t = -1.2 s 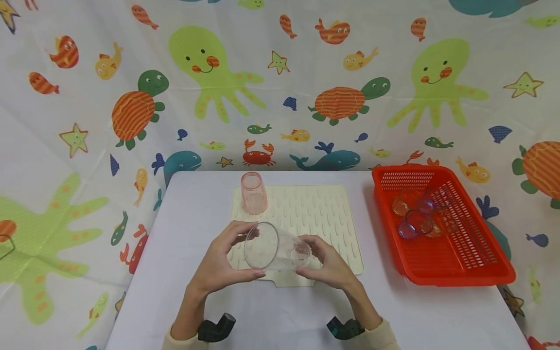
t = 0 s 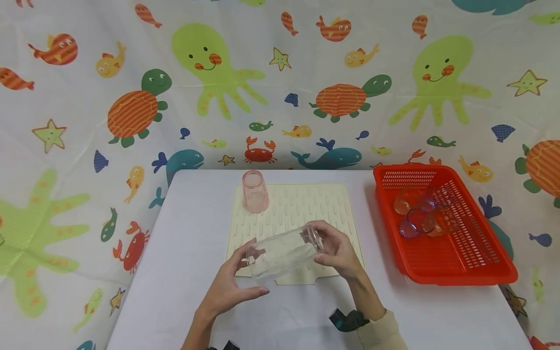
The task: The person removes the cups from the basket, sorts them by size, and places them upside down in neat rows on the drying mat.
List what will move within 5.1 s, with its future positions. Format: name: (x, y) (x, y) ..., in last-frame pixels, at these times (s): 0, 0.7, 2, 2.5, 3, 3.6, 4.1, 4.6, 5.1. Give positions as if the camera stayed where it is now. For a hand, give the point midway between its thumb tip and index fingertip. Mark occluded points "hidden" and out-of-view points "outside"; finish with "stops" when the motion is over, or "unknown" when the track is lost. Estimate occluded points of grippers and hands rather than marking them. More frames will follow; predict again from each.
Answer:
tall clear cup: (283, 253) (289, 254) (296, 204) (295, 195) stops
left hand: (257, 266) (263, 271) (223, 270) (228, 269) (228, 269) unknown
right hand: (303, 242) (294, 237) (295, 192) (292, 184) (289, 181) (289, 181) (290, 181) (294, 177) (299, 178)

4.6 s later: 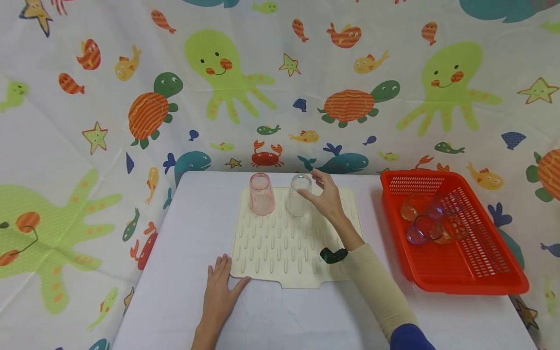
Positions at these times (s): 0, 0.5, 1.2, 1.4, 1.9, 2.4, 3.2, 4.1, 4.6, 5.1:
right hand: (301, 180) (306, 181) (329, 182) (337, 186) (360, 192) (387, 202) (426, 219) (427, 230) (418, 230) (417, 232)

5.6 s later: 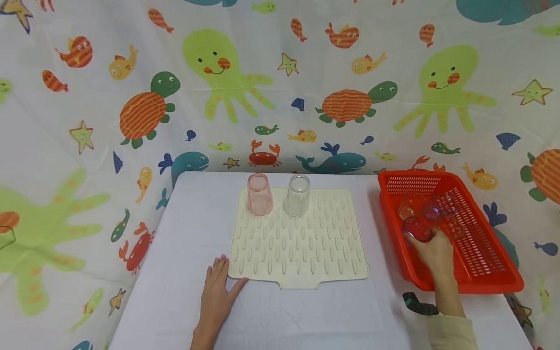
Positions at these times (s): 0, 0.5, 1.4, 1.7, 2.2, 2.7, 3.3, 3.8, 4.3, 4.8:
short blue translucent cup: (417, 230) (420, 228) (423, 217) (418, 214) (398, 215) (375, 216) (346, 224) (327, 231) (317, 234) (310, 238)
right hand: (414, 233) (420, 229) (426, 216) (420, 214) (400, 217) (376, 219) (345, 228) (327, 234) (315, 238) (308, 241)

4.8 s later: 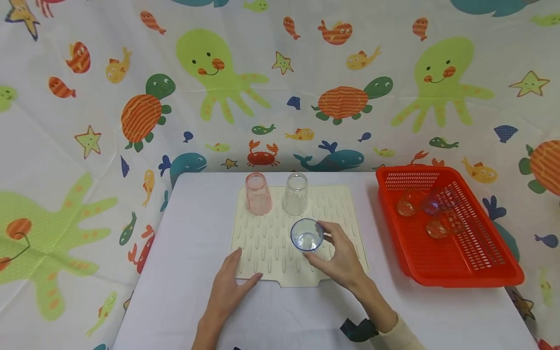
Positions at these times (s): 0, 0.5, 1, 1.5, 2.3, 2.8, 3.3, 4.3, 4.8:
short blue translucent cup: (307, 236) (299, 242) (292, 248) (286, 255) (285, 255) (284, 255) (280, 254) (279, 249) (276, 240)
left hand: (245, 263) (266, 260) (279, 257) (279, 258) (278, 257) (277, 258) (271, 258) (251, 265) (235, 271)
right hand: (305, 239) (298, 245) (291, 251) (286, 259) (284, 259) (278, 262) (278, 264) (285, 251) (282, 240)

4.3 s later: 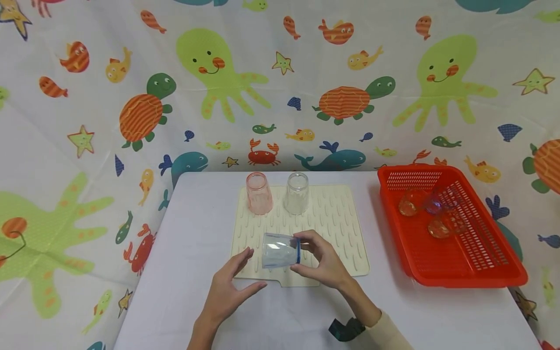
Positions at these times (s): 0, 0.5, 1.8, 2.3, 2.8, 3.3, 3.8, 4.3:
short blue translucent cup: (281, 251) (278, 242) (266, 225) (264, 223) (262, 224) stops
left hand: (253, 267) (237, 272) (229, 271) stops
right hand: (287, 253) (284, 242) (265, 221) (261, 220) (258, 220) (256, 220) (255, 219) (256, 213)

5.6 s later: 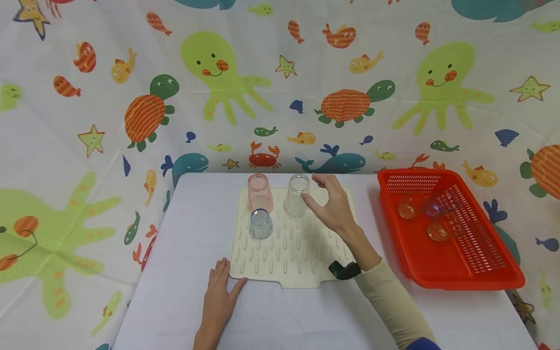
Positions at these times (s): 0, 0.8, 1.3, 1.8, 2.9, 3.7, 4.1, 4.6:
short clear cup: (443, 229) (443, 229) (443, 229) (443, 229) (443, 229) (441, 233) (440, 231) (444, 218)
right hand: (304, 187) (368, 177) (401, 183) (438, 190) (442, 218) (440, 229) (442, 227) (448, 214)

